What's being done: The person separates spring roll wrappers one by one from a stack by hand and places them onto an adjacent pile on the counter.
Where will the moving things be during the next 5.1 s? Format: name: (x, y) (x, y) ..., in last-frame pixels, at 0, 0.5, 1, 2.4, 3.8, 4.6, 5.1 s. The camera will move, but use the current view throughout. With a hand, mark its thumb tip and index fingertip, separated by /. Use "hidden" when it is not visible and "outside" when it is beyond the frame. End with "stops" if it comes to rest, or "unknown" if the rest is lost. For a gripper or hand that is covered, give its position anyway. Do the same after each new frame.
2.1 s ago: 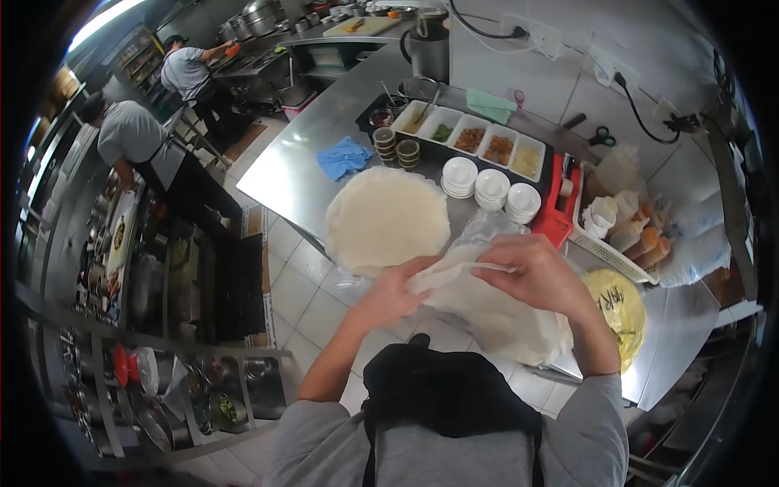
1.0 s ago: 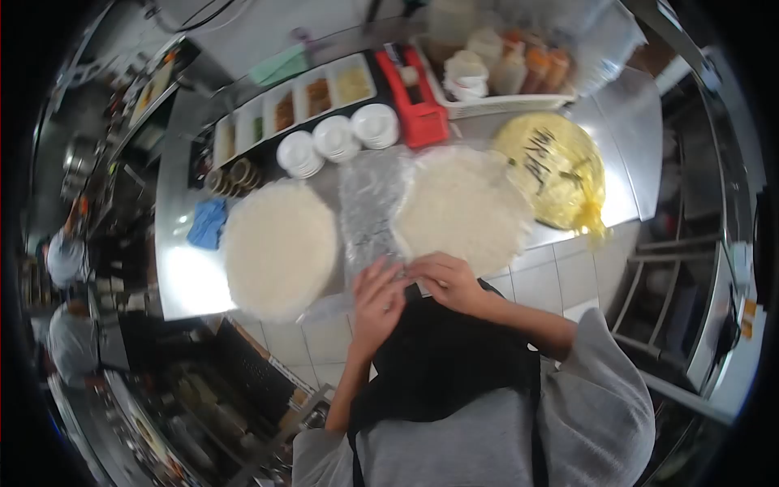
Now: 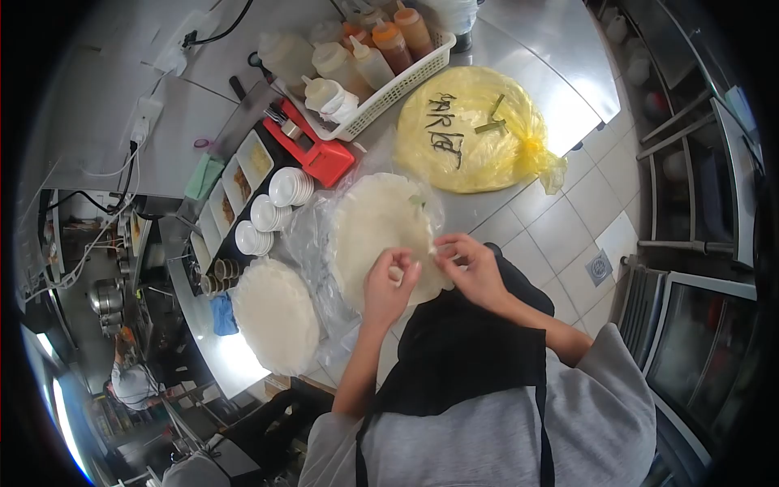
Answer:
thin round spring roll wrapper: (382, 234) (380, 238) (380, 237) (373, 241) (291, 305) (274, 317) (274, 317)
stack of spring roll wrappers: (385, 237) (385, 242) (384, 241) (412, 240) (392, 205) (397, 203) (398, 202)
left hand: (417, 265)/(409, 260) (430, 250)/(426, 237) (428, 247)/(427, 238) (378, 261)/(368, 259) (256, 300)/(268, 301) (441, 249)/(430, 228) (426, 241)/(425, 237)
right hand: (441, 260)/(441, 258) (439, 244)/(437, 243) (441, 239)/(441, 242) (409, 214)/(409, 198) (397, 213)/(395, 175) (453, 236)/(443, 243) (454, 240)/(448, 248)

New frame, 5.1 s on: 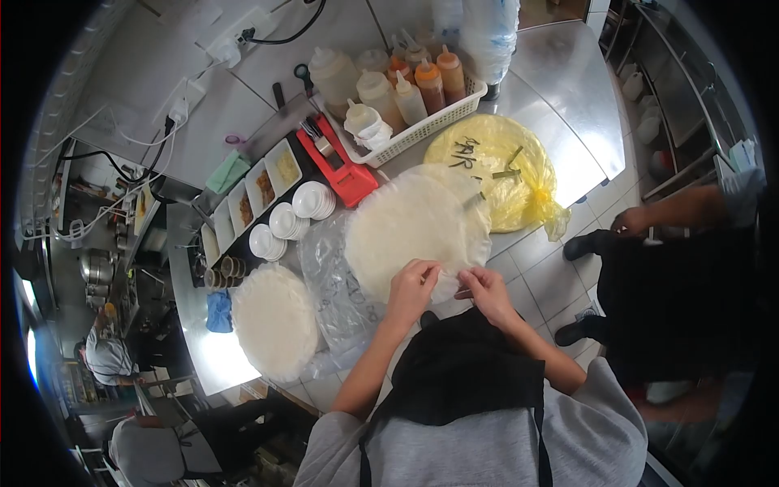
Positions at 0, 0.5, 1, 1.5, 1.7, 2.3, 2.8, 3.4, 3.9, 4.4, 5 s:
thin round spring roll wrapper: (414, 231) (415, 231) (410, 237) (409, 237) (412, 237) (418, 239) (413, 244) (331, 234) (408, 232) (408, 239) (409, 239)
left hand: (438, 269)/(437, 266) (421, 273)/(419, 267) (414, 265)/(413, 259) (446, 257)/(444, 246) (453, 255)/(450, 249) (425, 264)/(417, 253) (434, 326)/(438, 315) (354, 225)/(348, 214) (422, 253)/(417, 249) (440, 252)/(437, 236) (451, 238)/(449, 217)
right hand: (462, 272)/(455, 279) (453, 266)/(469, 278) (464, 273)/(470, 272) (455, 263)/(467, 258) (457, 265)/(465, 257) (468, 254)/(471, 238) (429, 266)/(428, 259) (400, 248)/(395, 223) (452, 254)/(458, 267) (453, 239)/(456, 219) (465, 221)/(465, 228)

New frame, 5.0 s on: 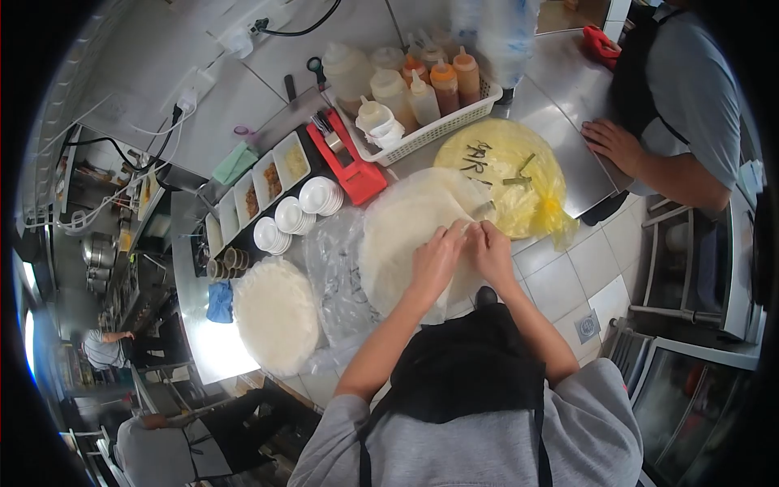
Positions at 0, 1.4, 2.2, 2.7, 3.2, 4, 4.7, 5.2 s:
thin round spring roll wrapper: (416, 241) (416, 268) (337, 253) (351, 273) (351, 276) (346, 276) (353, 279) (351, 281)
thin round spring roll wrapper: hidden (461, 255) (456, 216) (456, 205) (444, 212) (546, 315) (353, 273) (354, 277)
left hand: (458, 243)/(457, 221) (427, 224)/(418, 221) (272, 269)/(276, 272) (296, 294)/(302, 298) (331, 261)/(331, 243) (389, 263)/(390, 228) (311, 286)/(311, 282) (322, 301)/(323, 301)
right hand: (473, 226)/(473, 233) (436, 218)/(441, 214) (492, 179)/(493, 179) (506, 177)/(519, 185) (476, 176)/(498, 183) (533, 329)/(552, 332) (329, 236)/(329, 226) (345, 231)/(348, 223)

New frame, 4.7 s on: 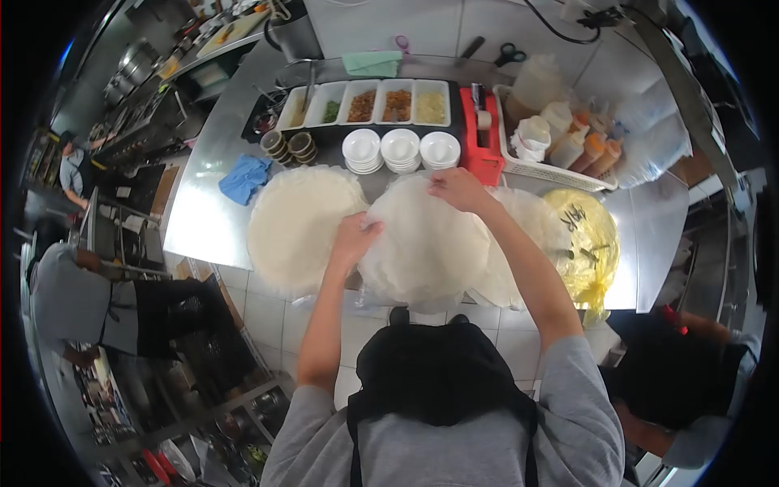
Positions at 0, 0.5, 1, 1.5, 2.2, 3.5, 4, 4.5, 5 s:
thin round spring roll wrapper: (420, 243) (422, 246) (423, 241) (433, 241) (332, 267) (311, 228) stops
thin round spring roll wrapper: (428, 240) (434, 244) (425, 241) (439, 238) (332, 268) hidden hidden hidden hidden
left hand: (380, 225)/(377, 221) (390, 247)/(384, 247) (386, 208)/(373, 198) (431, 239)/(428, 220) (265, 295)/(263, 266) (297, 275)/(293, 271) (333, 271)/(323, 266) (522, 311)/(531, 300) (514, 314)/(513, 307)
right hand: (431, 193)/(433, 184) (454, 199)/(456, 194) (449, 197)/(451, 181) (461, 221)/(462, 188) (381, 211)/(377, 199) (502, 268)/(499, 262) (526, 276)/(527, 269) (545, 307)/(545, 304) (543, 308)/(534, 308)

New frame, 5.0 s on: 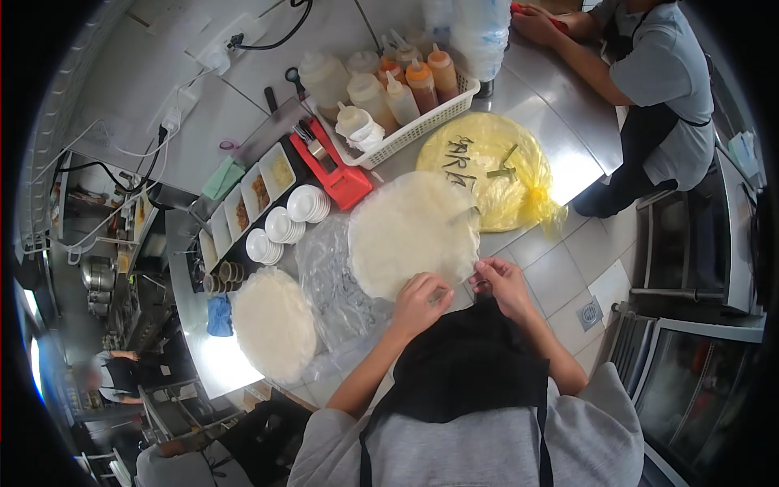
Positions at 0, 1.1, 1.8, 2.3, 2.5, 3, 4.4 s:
thin round spring roll wrapper: (411, 234) (407, 238) (393, 252) (401, 254) (396, 256) (396, 254) (397, 266)
stack of spring roll wrappers: (414, 236) (410, 241) (398, 255) (404, 257) (400, 258) (400, 255) hidden
left hand: (449, 290)/(444, 285) (428, 262)/(425, 259) (416, 271)/(414, 264) (428, 253)/(426, 248) (431, 257)/(430, 254) (434, 242)/(428, 239) (403, 257)/(393, 257)
right hand: (480, 262)/(474, 266) (458, 264)/(461, 267) (458, 266)/(468, 270) (463, 253)/(474, 257) (454, 243)/(463, 241) (443, 235)/(458, 238) (415, 225)/(417, 211)

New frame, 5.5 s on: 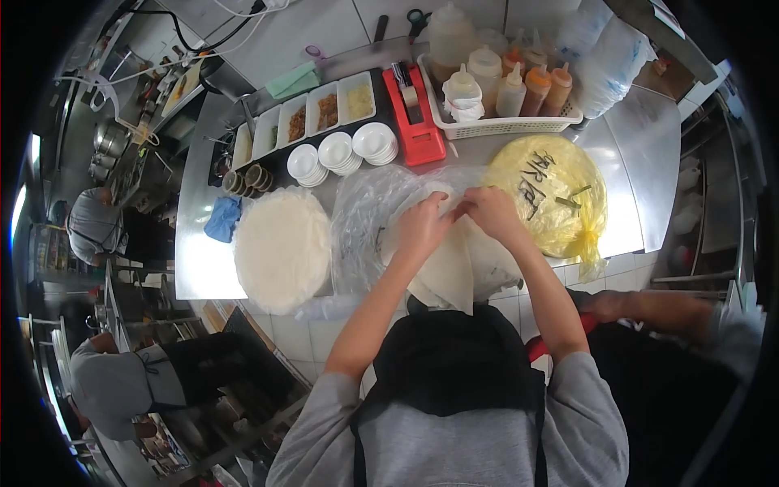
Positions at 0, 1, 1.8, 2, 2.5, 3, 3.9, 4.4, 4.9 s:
thin round spring roll wrapper: (436, 256) (424, 248) (407, 236) (386, 232) (337, 246) (314, 269) (259, 308) (272, 251) (265, 250)
thin round spring roll wrapper: (487, 250) (476, 237) (470, 226) (463, 222) (448, 224) (441, 231) (443, 220) (443, 220) (434, 231)
left hand: (456, 210)/(445, 200) (413, 229)/(396, 219) (391, 208)/(378, 214) (357, 214)/(345, 226) (280, 245)/(281, 257) (251, 265)/(256, 280) (211, 294)/(211, 283) (245, 247)/(231, 231) (343, 264)/(342, 250)
right hand: (462, 207)/(468, 206) (452, 199)/(457, 194) (469, 171)/(477, 177) (479, 163)/(487, 174) (486, 166)/(496, 178) (482, 170)/(490, 178) (310, 273)/(296, 240) (298, 217)/(293, 195) (412, 200)/(409, 191)

